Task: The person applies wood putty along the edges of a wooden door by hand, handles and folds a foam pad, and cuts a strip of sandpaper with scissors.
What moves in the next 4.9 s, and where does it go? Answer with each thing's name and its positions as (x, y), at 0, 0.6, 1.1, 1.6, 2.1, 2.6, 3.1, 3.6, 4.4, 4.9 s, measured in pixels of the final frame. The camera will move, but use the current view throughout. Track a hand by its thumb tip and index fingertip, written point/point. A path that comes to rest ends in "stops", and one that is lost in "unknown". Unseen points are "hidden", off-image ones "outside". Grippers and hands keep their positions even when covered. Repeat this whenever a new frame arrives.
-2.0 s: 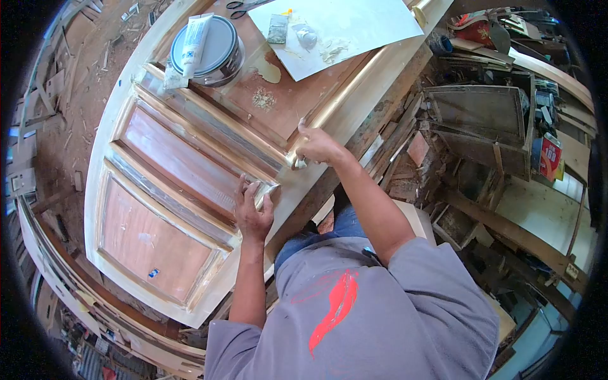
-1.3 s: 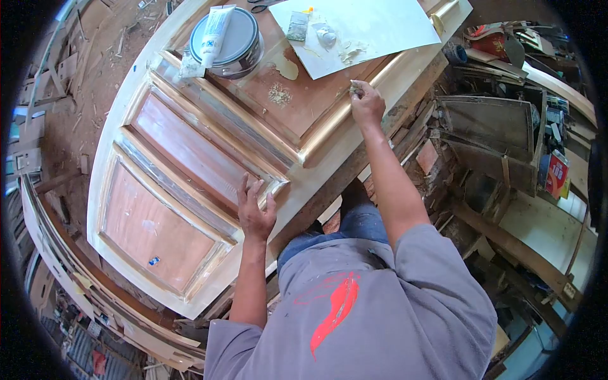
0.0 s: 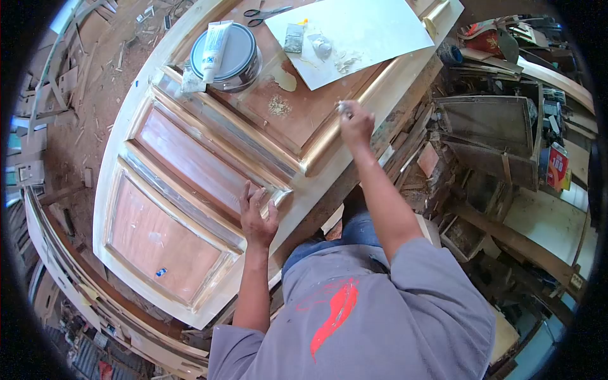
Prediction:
small putty-smeared applicator pad: (343, 109) (339, 114) (329, 110) (327, 124) (314, 137) (327, 123) (306, 146) (341, 113) (349, 107) (326, 127)
right hand: (341, 111)/(342, 105) (336, 115)/(334, 110) (332, 113)/(328, 110) (327, 131)/(322, 124) (316, 143)/(311, 138) (327, 122)/(328, 119) (305, 149)/(306, 146) (336, 116)/(337, 109) (343, 107)/(346, 106) (322, 127)/(327, 124)

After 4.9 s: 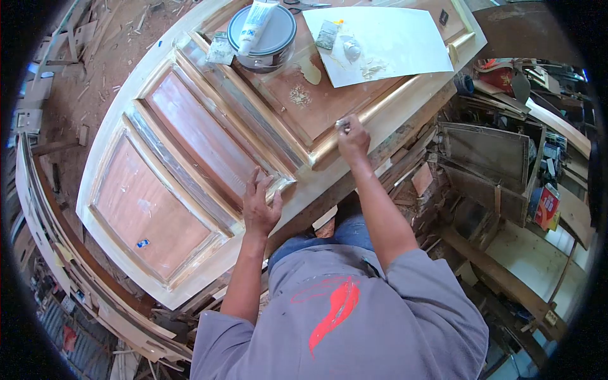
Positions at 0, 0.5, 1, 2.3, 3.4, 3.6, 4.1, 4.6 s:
small putty-smeared applicator pad: (342, 125) (340, 125) (349, 124) (350, 120) (345, 128) (342, 125) (322, 127) (310, 129)
left hand: (277, 194)/(271, 178) (275, 195)/(268, 180) (278, 194)/(272, 180) (275, 196)/(268, 182) (284, 194)/(273, 180) (298, 188)/(284, 179) (303, 216)/(299, 235) (302, 206)/(296, 222)
right hand: (338, 125)/(343, 123) (339, 125)/(343, 125) (346, 125)/(349, 125) (349, 119)/(351, 115) (340, 131)/(342, 120) (339, 129)/(336, 121) (323, 129)/(321, 123) (309, 129)/(308, 121)

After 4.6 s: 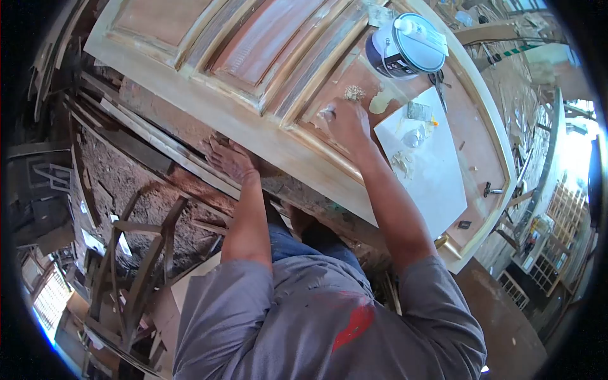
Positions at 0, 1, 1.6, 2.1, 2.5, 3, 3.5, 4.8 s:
small putty-smeared applicator pad: (326, 115) (343, 141) (324, 127) (330, 130) (372, 163) (360, 150) (329, 139) (421, 196)
white mixing board: (425, 160) (425, 160) (425, 160) (425, 160) (425, 160) (425, 160) (425, 160) (437, 153)
right hand: (326, 113)/(333, 110) (337, 142)/(344, 139) (318, 130)/(326, 129) (327, 132)/(333, 129) (367, 163)/(374, 162) (357, 149)/(359, 137) (345, 158)/(327, 139) (426, 191)/(426, 189)

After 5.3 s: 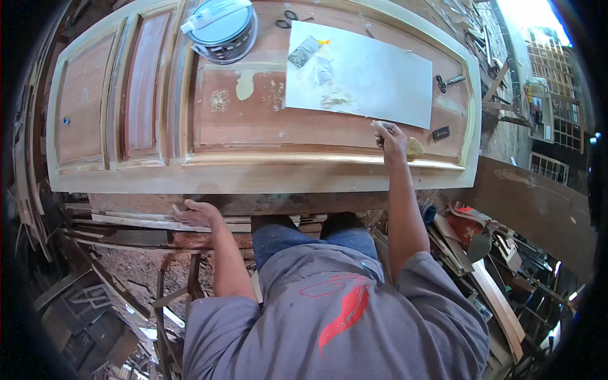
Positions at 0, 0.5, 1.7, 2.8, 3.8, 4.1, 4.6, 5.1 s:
small putty-smeared applicator pad: (378, 130) (415, 158) (382, 153) (366, 131) (327, 98) (322, 112) (313, 137) (290, 139)
left hand: (185, 199)/(173, 206) (333, 166)/(313, 154) (318, 164)/(289, 146) (231, 175)/(213, 168) (237, 194)/(220, 203) stops
right hand: (377, 125)/(378, 125) (414, 155)/(412, 153) (380, 153)/(378, 148) (360, 132)/(360, 126) (335, 95)/(330, 97) (350, 102)/(349, 105) (315, 140)/(309, 137) (298, 138)/(291, 146)

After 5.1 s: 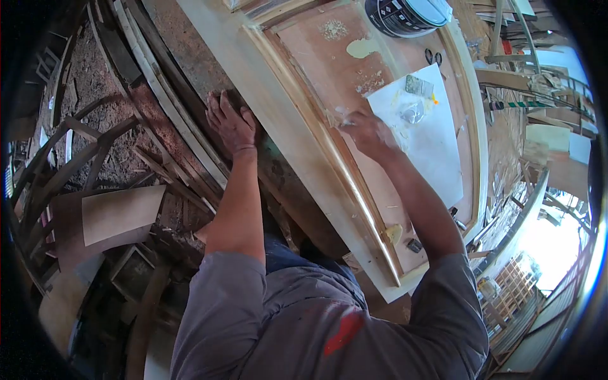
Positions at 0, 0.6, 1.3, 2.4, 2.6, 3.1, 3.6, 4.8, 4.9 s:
small putty-smeared applicator pad: (344, 122) (358, 133) hidden (363, 173) (364, 179) hidden hidden (366, 173) (367, 179)
left hand: (242, 106)/(222, 91) (243, 104)/(224, 90) (245, 102)/(224, 89) (241, 106)/(222, 93) (243, 108)/(223, 92) (244, 110)/(224, 92) (273, 158)/(251, 143) (276, 154)/(256, 140) (276, 155)/(255, 141)
right hand: (350, 129)/(338, 127) (363, 143)/(353, 136) (346, 132)/(326, 109) (364, 179)/(349, 142) (364, 184)/(348, 149) (374, 189)/(360, 162) (366, 175)/(348, 150) (370, 185)/(361, 161) (370, 191)/(362, 167)

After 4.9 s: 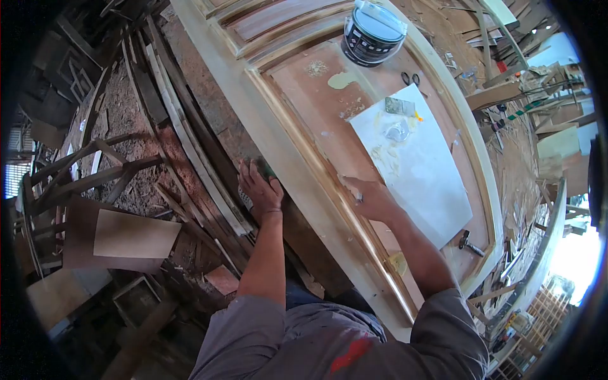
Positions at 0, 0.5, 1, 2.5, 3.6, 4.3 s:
small putty-smeared applicator pad: (354, 193) (318, 134) (284, 85) hidden hidden hidden
right hand: (358, 203)/(348, 182) (321, 143)/(306, 125) (286, 80)/(274, 74) (335, 163)/(322, 159) (379, 231)/(375, 228) (353, 198)/(344, 194)

